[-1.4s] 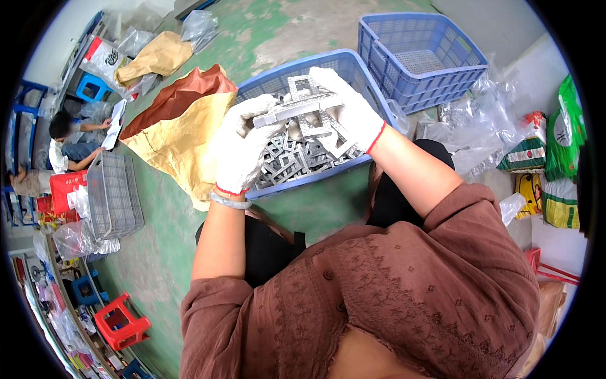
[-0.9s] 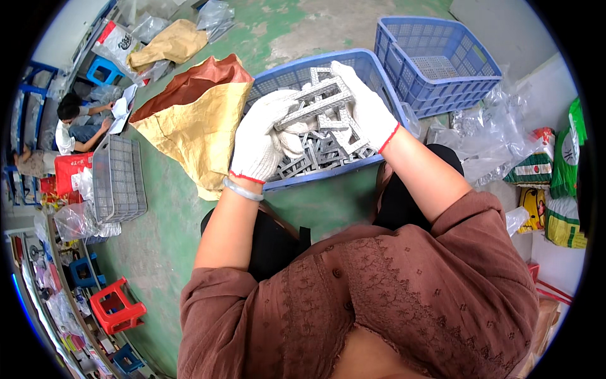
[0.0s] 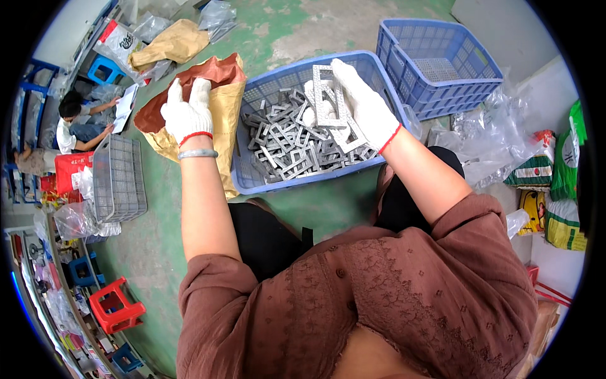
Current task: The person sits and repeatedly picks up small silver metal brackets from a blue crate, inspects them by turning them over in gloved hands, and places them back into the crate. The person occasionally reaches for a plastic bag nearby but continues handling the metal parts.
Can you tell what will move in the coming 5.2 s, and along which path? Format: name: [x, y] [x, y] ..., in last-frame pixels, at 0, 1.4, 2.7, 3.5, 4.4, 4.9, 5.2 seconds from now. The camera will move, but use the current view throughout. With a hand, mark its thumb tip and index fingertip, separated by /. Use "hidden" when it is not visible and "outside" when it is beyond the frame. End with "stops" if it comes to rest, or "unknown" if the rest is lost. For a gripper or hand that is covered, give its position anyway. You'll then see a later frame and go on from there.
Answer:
silver metal bracket: [329, 96] [300, 87] [304, 92] hidden hidden hidden hidden
silver metal bracket: [344, 125] [336, 119] [352, 126] [337, 112] [317, 97] [312, 100] [311, 99]
left hand: [189, 84]/[185, 78] [270, 93]/[285, 93] [273, 89]/[296, 103] [159, 93]/[176, 91] [298, 126]/[288, 108] [291, 123]/[277, 102] [290, 121]/[275, 101]
right hand: [342, 62]/[310, 87] [333, 75]/[314, 75] [334, 89]/[331, 93] [335, 86]/[321, 80] [342, 88]/[321, 69] [338, 96]/[320, 81] [331, 98]/[316, 86]

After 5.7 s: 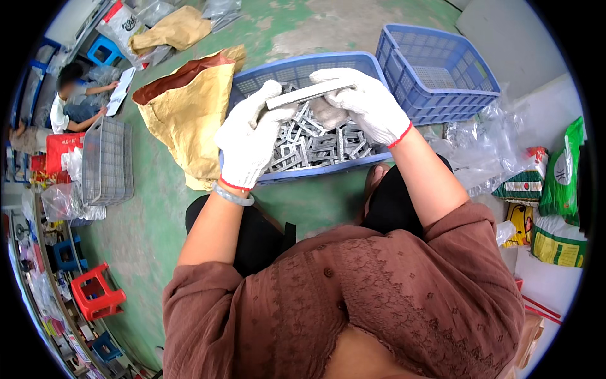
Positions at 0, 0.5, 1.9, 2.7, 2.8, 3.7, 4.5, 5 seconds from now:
yellow woven sack with red-brown lining: [190, 115] [190, 115] [190, 115] [198, 112] [196, 114] [183, 162] [161, 140] [166, 163]
silver metal bracket: [310, 93] [306, 95] [301, 103] hidden hidden hidden hidden hidden
left hand: [280, 113]/[273, 87] [276, 110]/[277, 94] [269, 114]/[283, 99] [175, 78]/[161, 73] [163, 86]/[151, 80] [140, 214]/[141, 214] [173, 160]/[145, 135] [167, 135]/[165, 137]
right hand: [334, 96]/[318, 81] [327, 98]/[312, 93] [331, 85]/[310, 73] [318, 89]/[316, 102] [309, 100]/[311, 99] [187, 143]/[159, 121] [214, 121]/[221, 119] [179, 122]/[175, 119]

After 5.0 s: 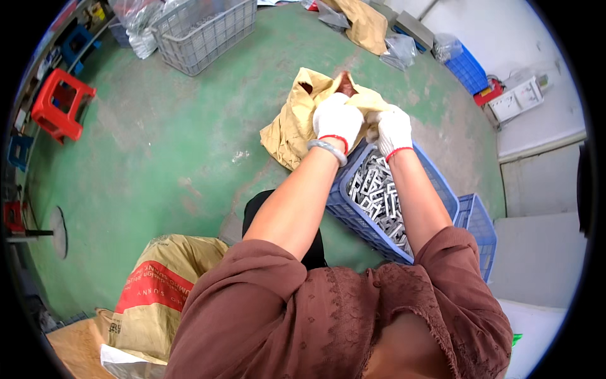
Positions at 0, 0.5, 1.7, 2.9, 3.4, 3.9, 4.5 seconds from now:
yellow woven sack with red-brown lining: [308, 116] [298, 106] [329, 102] [389, 121] stops
left hand: [359, 113]/[349, 108] [342, 89]/[344, 83] [306, 32]/[298, 25] [378, 223]/[379, 218] [377, 221]/[379, 217] [377, 221]/[375, 216] [384, 220]/[374, 213]
right hand: [372, 118]/[370, 111] [367, 92]/[374, 86] [441, 191]/[455, 167] [347, 176]/[362, 159] [349, 173]/[360, 163] [354, 171]/[360, 165] [364, 175]/[365, 170]

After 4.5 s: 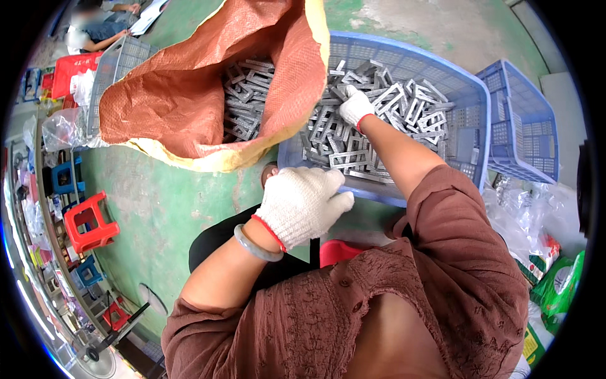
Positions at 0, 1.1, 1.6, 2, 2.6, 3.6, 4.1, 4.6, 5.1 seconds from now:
silver metal bracket: hidden [449, 177] [441, 156] [444, 155] [427, 153] [448, 148] [447, 153] [452, 141] [437, 168]
silver metal bracket: hidden [466, 204] [444, 168] [452, 172] hidden [458, 182] [457, 175] [455, 154] [473, 166]
silver metal bracket: hidden [450, 247] [436, 215] [442, 219] [439, 206] [455, 229] [454, 223] [452, 200] [461, 222]
left hand: [345, 199]/[328, 191] [423, 169]/[430, 137] [417, 152]/[438, 136] [412, 145]/[438, 133] [418, 155]/[425, 144] [411, 149]/[412, 129] [417, 159]/[423, 128] [443, 176]/[438, 145] [418, 188]/[420, 110]
right hand: [342, 105]/[342, 97] [487, 204]/[475, 184] [480, 146]/[450, 130] [477, 149]/[453, 158] [447, 150]/[448, 127] [488, 168]/[474, 153] [487, 164]/[474, 142] [485, 147]/[472, 130] [490, 172]/[479, 147]

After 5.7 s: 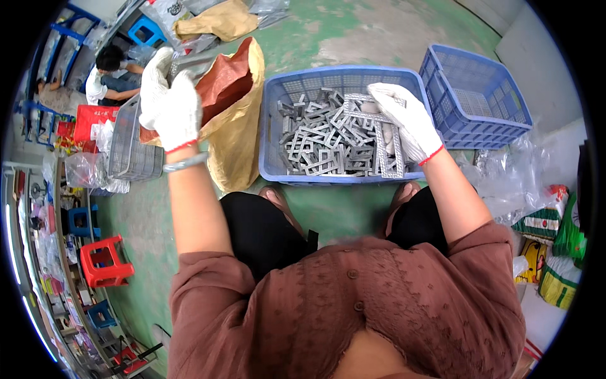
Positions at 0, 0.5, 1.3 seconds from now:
silver metal bracket: [369, 107] [356, 113] [345, 110]
left hand: [187, 69]/[168, 50] [347, 116]/[338, 104] [322, 120]/[322, 100]
right hand: [379, 96]/[372, 91] [378, 96]/[360, 90] [392, 78]/[355, 98]

